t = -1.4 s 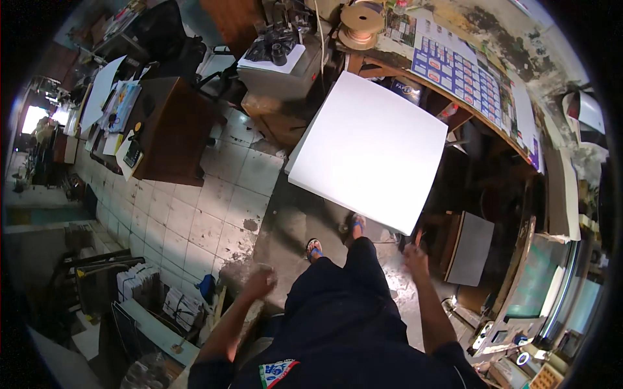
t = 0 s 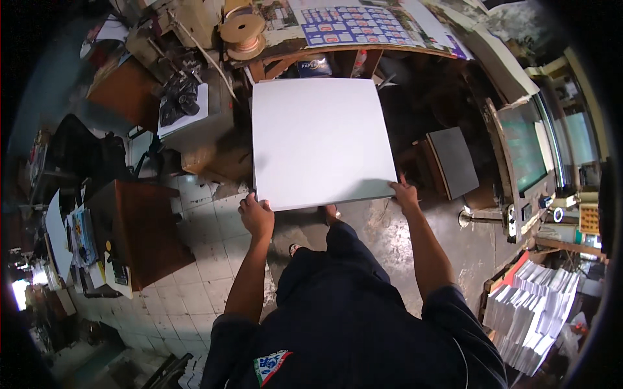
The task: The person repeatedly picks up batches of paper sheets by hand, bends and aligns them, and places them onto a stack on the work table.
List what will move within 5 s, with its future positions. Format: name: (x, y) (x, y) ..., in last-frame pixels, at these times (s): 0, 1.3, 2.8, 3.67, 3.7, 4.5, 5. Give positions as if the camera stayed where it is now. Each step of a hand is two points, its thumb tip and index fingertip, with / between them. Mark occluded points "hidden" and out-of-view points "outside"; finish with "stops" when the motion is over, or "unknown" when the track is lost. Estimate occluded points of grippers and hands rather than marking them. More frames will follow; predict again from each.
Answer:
batch of white and beige paper sheets: (321, 142) (313, 115) (308, 119) (326, 144) (323, 151) (318, 128) (318, 127)
left hand: (267, 202)/(254, 197) (306, 124)/(288, 133) (307, 155)/(295, 134) (306, 61)/(287, 68) (296, 72)/(279, 78) (244, 97)/(246, 105) (268, 105)/(263, 100)
right hand: (389, 178)/(391, 183) (331, 121)/(349, 123) (330, 153)/(339, 124) (348, 71)/(359, 73) (336, 80)/(348, 81) (379, 85)/(372, 87) (354, 100)/(352, 92)

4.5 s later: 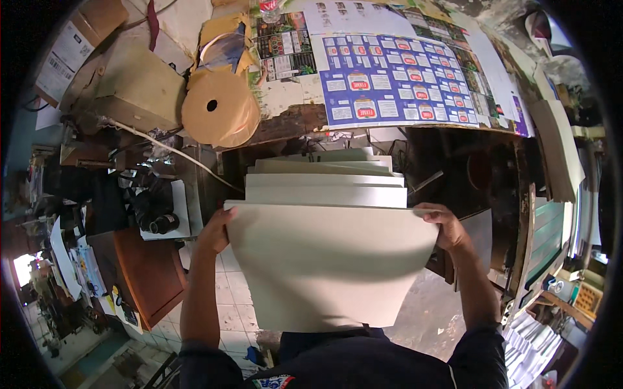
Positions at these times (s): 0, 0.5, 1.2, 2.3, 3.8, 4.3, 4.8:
batch of white and beige paper sheets: (328, 265) (328, 257) (326, 259) (324, 270) (315, 291) (320, 264) (313, 263)
left hand: (235, 212)/(242, 205) (269, 218)/(263, 203) (260, 211)/(251, 201) (257, 319)/(254, 311) (313, 338)/(296, 326) (262, 321)/(241, 302) (231, 282)/(239, 284)
right hand: (420, 223)/(410, 213) (381, 226)/(383, 205) (385, 212)/(393, 198) (396, 315)/(396, 308) (331, 336)/(340, 329) (370, 327)/(384, 311) (383, 291)/(383, 295)

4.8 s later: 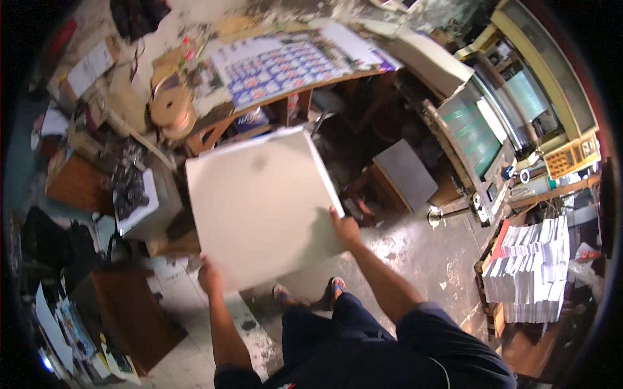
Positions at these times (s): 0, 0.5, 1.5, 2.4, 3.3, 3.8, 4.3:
batch of white and beige paper sheets: (263, 209) (364, 148) (417, 2) (323, 2) (314, 26) (311, 27) (319, 38)
left hand: (201, 252)/(212, 269) (223, 217)/(239, 198) (299, 1)/outside (283, 32)/(285, 42) (305, 71)/(291, 61) (302, 68)/(290, 58) (307, 160)/(284, 154)
right hand: (331, 208)/(340, 226) (414, 135)/(403, 156) (465, 35)/(452, 29) (375, 23)/(375, 33) (366, 59)/(363, 46) (362, 62)/(360, 46) (381, 117)/(379, 106)

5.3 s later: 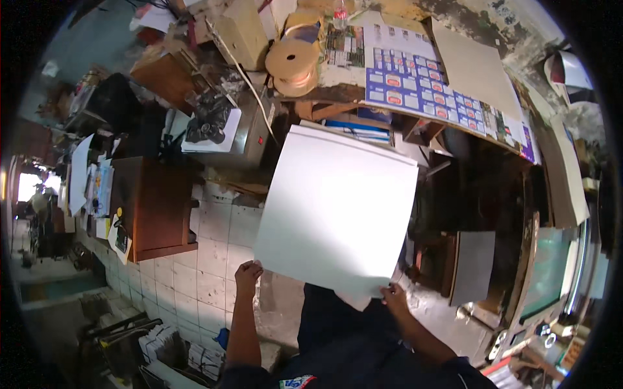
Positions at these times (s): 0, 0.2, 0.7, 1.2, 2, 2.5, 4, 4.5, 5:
batch of white and beige paper sheets: (336, 216) (326, 220) (332, 223) (331, 201) (331, 204) (331, 201) (322, 207) (319, 185) (321, 212)
left hand: (255, 262)/(253, 262) (254, 283)/(252, 283) (304, 295)/(307, 285) (313, 226)/(298, 224) (314, 262)/(300, 263) (316, 232)/(297, 239) (284, 147)/(285, 146) (284, 160)/(285, 141) (282, 142)/(276, 133)
right hand: (380, 287)/(384, 285) (386, 282)/(388, 283) (392, 283)/(404, 280) (359, 232)/(374, 230) (346, 265)/(361, 265) (349, 235)/(365, 242) (387, 167)/(388, 165) (362, 184)/(372, 160) (384, 175)/(390, 165)

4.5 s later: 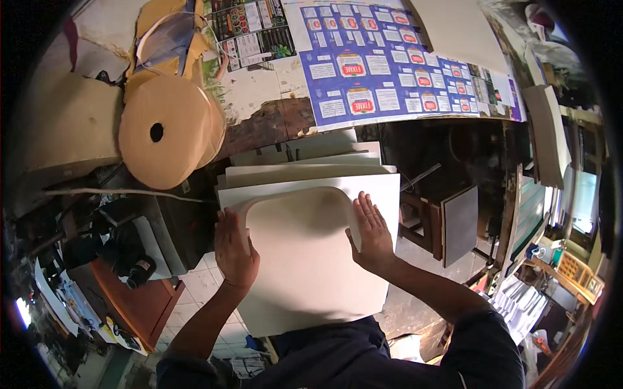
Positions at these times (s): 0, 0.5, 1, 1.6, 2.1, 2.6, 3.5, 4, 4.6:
batch of white and beige paper sheets: (304, 258) (309, 256) (303, 248) (311, 237) (315, 262) (310, 244) (319, 252) (384, 279) (504, 193)
left hand: (245, 232)/(235, 212) (229, 200)/(215, 190) (246, 326)/(245, 320) (292, 323)/(281, 323) (321, 335)/(317, 336) (318, 318)/(306, 316) (269, 322)/(268, 320) (275, 370)/(291, 352) outside/(499, 357)
right hand: (351, 231)/(358, 200) (369, 195)/(374, 178) (379, 297)/(379, 292) (390, 292)/(388, 283) (340, 330)/(348, 325) (333, 313)/(340, 305) (398, 294)/(395, 285) (479, 267)/(462, 273) (564, 218)/(552, 204)

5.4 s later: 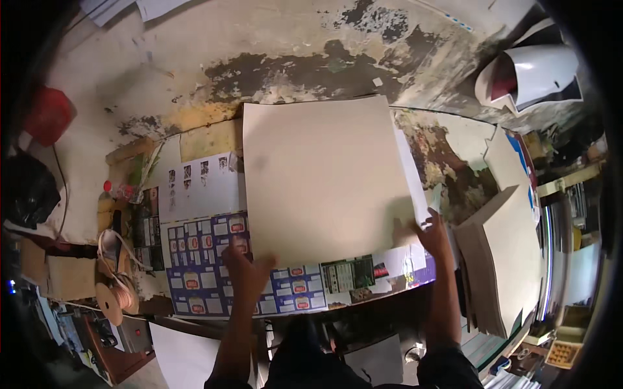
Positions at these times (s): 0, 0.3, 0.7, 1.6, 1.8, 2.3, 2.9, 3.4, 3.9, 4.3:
batch of white and beige paper sheets: (326, 180) (328, 176) (320, 187) (314, 212) stops
batch of white and beige paper sheets: (190, 358) (190, 358) (190, 358) (217, 372) (208, 373) (199, 376) outside (190, 369) stops
left hand: (262, 249)/(241, 241) (281, 261)/(256, 228) (288, 284)/(255, 254) (222, 385)/(200, 386) outside/(173, 386) outside/(182, 387) outside (185, 386)/(173, 374) outside (204, 386)/(196, 380)
right hand: (411, 224)/(428, 209) (405, 239)/(417, 202) (415, 242)/(442, 217) outside outside outside outside outside/(223, 386) outside (219, 388)/outside

